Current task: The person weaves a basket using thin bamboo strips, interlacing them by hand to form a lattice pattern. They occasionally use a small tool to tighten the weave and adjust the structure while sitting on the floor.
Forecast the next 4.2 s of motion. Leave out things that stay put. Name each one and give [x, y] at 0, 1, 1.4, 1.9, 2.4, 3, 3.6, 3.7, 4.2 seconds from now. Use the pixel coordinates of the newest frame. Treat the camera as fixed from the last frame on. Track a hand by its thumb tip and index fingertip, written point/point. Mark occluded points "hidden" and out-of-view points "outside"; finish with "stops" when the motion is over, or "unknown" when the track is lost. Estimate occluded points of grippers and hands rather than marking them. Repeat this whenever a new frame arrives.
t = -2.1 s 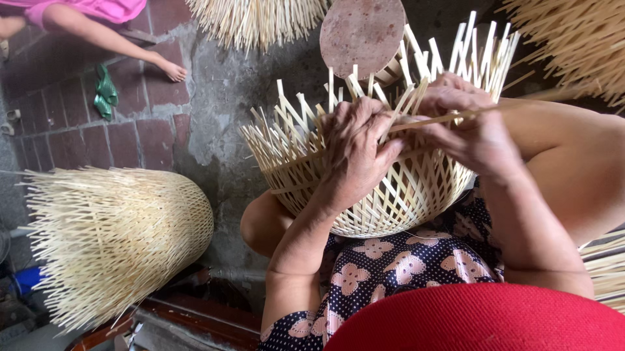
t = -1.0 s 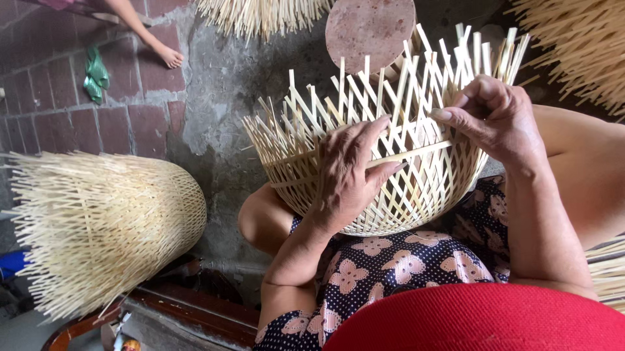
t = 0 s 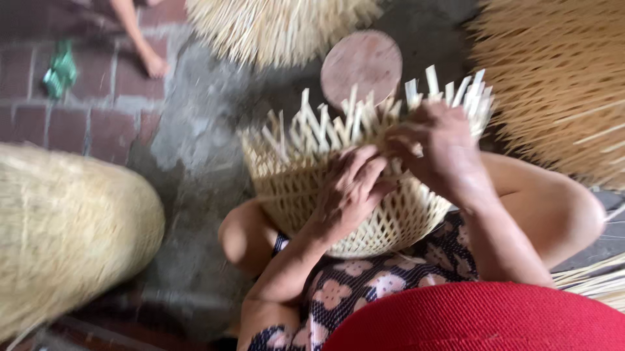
bowl-shaped woven bamboo basket: [359, 180] [345, 178] [348, 180] [355, 177] [353, 181] [369, 175] [348, 180] [345, 184] [351, 184]
thin bamboo weaving strip: hidden hidden hidden hidden hidden [453, 138] [411, 143] [407, 147] [415, 141]
left hand: [394, 182]/[384, 162] [373, 170]/[360, 152] [367, 180]/[363, 157] [383, 183]/[373, 167] [383, 193]/[374, 176] [306, 188]/[274, 167] [281, 162]/[271, 151] [283, 159]/[276, 151] [266, 171]/[263, 167]
right hand: [387, 148]/[388, 138] [358, 124]/[347, 118] [365, 141]/[362, 116] [374, 147]/[378, 136] [388, 140]/[412, 108] [506, 125]/[504, 114] [476, 112]/[465, 98] [469, 112]/[468, 95] [474, 101]/[442, 99]

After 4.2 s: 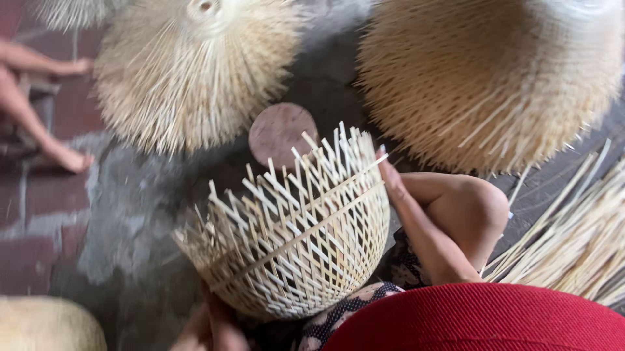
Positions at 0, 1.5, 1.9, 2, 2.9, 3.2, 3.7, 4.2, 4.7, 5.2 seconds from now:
bowl-shaped woven bamboo basket: [296, 237] [315, 229] [321, 231] [320, 231] [317, 235] stops
thin bamboo weaving strip: [342, 184] [334, 192] [340, 209] [348, 214] [350, 195] [349, 192] [347, 195] [356, 212] [346, 197] [351, 196]
left hand: [205, 246]/[202, 242] [306, 239]/[274, 214] [312, 222]/[299, 213] [309, 221]/[300, 216] [317, 215]/[308, 202] [322, 219]/[309, 203] [312, 222]/[305, 205] [322, 221]/[316, 213] [323, 220]/[312, 206] [327, 223]/[314, 205]
right hand: [377, 143]/[354, 146] [409, 146]/[409, 136] [328, 216]/[320, 192] [317, 222]/[308, 199] [356, 186]/[345, 185] [337, 208]/[327, 183] [327, 219]/[326, 207] [327, 209]/[326, 204] [331, 179]/[335, 179] [337, 195]/[335, 186]

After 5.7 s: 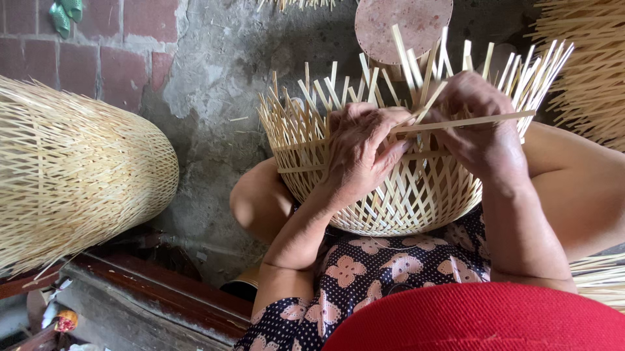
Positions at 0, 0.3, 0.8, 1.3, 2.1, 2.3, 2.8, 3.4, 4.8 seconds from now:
bowl-shaped woven bamboo basket: [395, 158] [391, 146] [378, 158] [385, 158] [390, 148] [395, 145] [395, 142] [404, 141] [405, 144]
thin bamboo weaving strip: [459, 123] [448, 113] [454, 113] [440, 129] [426, 120] [429, 119] [453, 114] [450, 112] [448, 141]
left hand: [411, 143]/[408, 120] [410, 132]/[406, 116] [412, 142]/[398, 100] [406, 145]/[380, 90] [382, 121]/[361, 80] [395, 128]/[390, 103] [411, 128]/[411, 104] [431, 133]/[420, 99] [427, 130]/[421, 122]
right hand: [430, 104]/[437, 100] [425, 124]/[427, 103] [402, 127]/[404, 107] [399, 119]/[402, 112] [454, 113]/[458, 120] [452, 116]/[456, 113] [438, 116]/[445, 103] [461, 123]/[459, 114] [436, 121]/[437, 115]

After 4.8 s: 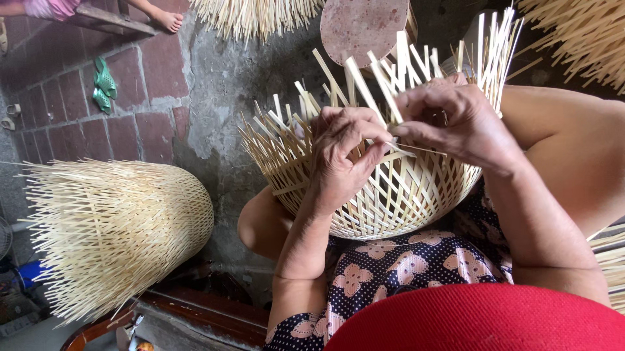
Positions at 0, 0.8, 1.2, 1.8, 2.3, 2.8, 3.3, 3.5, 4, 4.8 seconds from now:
bowl-shaped woven bamboo basket: [376, 158] [374, 159] [368, 160] [371, 162] [365, 164] [361, 165] [364, 165] [365, 165] [354, 170] [359, 167]
thin bamboo weaving strip: [415, 148] [388, 130] [399, 122] [395, 130] [390, 128] [394, 128] hidden hidden hidden hidden
left hand: [395, 141]/[382, 137] [394, 141]/[370, 91] [395, 138]/[365, 86] [362, 149]/[350, 158] [377, 167]/[351, 136] [377, 164]/[351, 133] [385, 168]/[360, 139] [387, 169]/[361, 140] [389, 165]/[360, 141] [390, 166]/[351, 141]
right hand: [402, 130]/[402, 123] [396, 124]/[399, 124] [422, 111]/[435, 102] [429, 112]/[436, 118] [428, 109]/[435, 119] [407, 114]/[422, 101] [378, 129]/[379, 105] [370, 122]/[369, 105] [361, 125]/[365, 93] [374, 130]/[371, 111]

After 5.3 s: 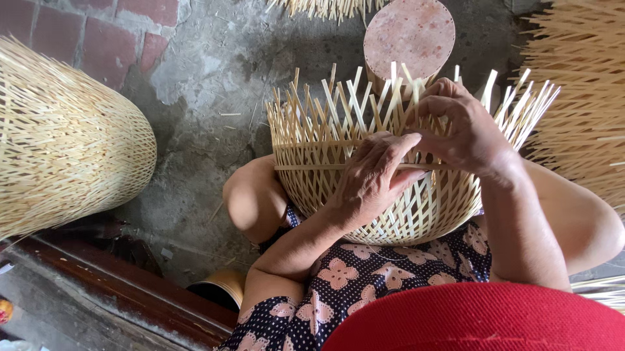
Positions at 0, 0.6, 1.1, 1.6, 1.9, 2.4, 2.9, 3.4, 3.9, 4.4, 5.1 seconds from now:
bowl-shaped woven bamboo basket: [391, 166] [387, 167] [388, 165] [388, 164] [389, 167] [400, 162] [412, 156] [413, 156] [419, 156] [437, 157] [425, 156]
thin bamboo weaving strip: hidden hidden hidden [439, 141] [431, 142] [433, 142] [478, 133] [462, 133] [462, 138] [478, 139] [469, 136]
left hand: [425, 175]/[413, 136] [402, 178]/[380, 133] [402, 178]/[375, 132] [400, 179]/[369, 129] [395, 174]/[343, 129] [401, 169]/[374, 125] [439, 154]/[451, 121] [441, 143]/[446, 122] [450, 145]/[451, 129] [453, 148]/[461, 130] [457, 151]/[460, 127]
right hand: [408, 138]/[406, 126] [400, 130]/[412, 114] [415, 126]/[451, 78] [415, 187]/[423, 138] [473, 147]/[494, 134] [478, 133]/[476, 138] [517, 136]/[509, 129] [476, 137]/[479, 124] [460, 147]/[467, 140] [498, 142]/[493, 136] [494, 137]/[489, 128]

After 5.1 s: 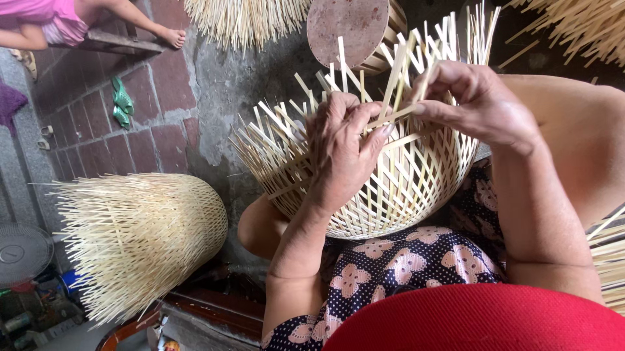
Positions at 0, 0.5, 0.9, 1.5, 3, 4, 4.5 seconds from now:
bowl-shaped woven bamboo basket: [359, 154] [358, 153] [355, 155] [352, 150] [347, 164] [358, 152] [363, 157]
thin bamboo weaving strip: [395, 115] [389, 117] [384, 119] [376, 116] hidden hidden hidden
left hand: [395, 132]/[383, 111] [392, 136]/[378, 113] [386, 130]/[370, 96] [377, 121]/[355, 85] [394, 155]/[362, 115] [250, 163]/[222, 151] [258, 175]/[275, 159]
right hand: [417, 106]/[413, 98] [401, 105]/[395, 102] [407, 112]/[408, 106] [398, 113]/[405, 103] [397, 117]/[407, 114] [467, 64]/[464, 53] [476, 63]/[464, 52]

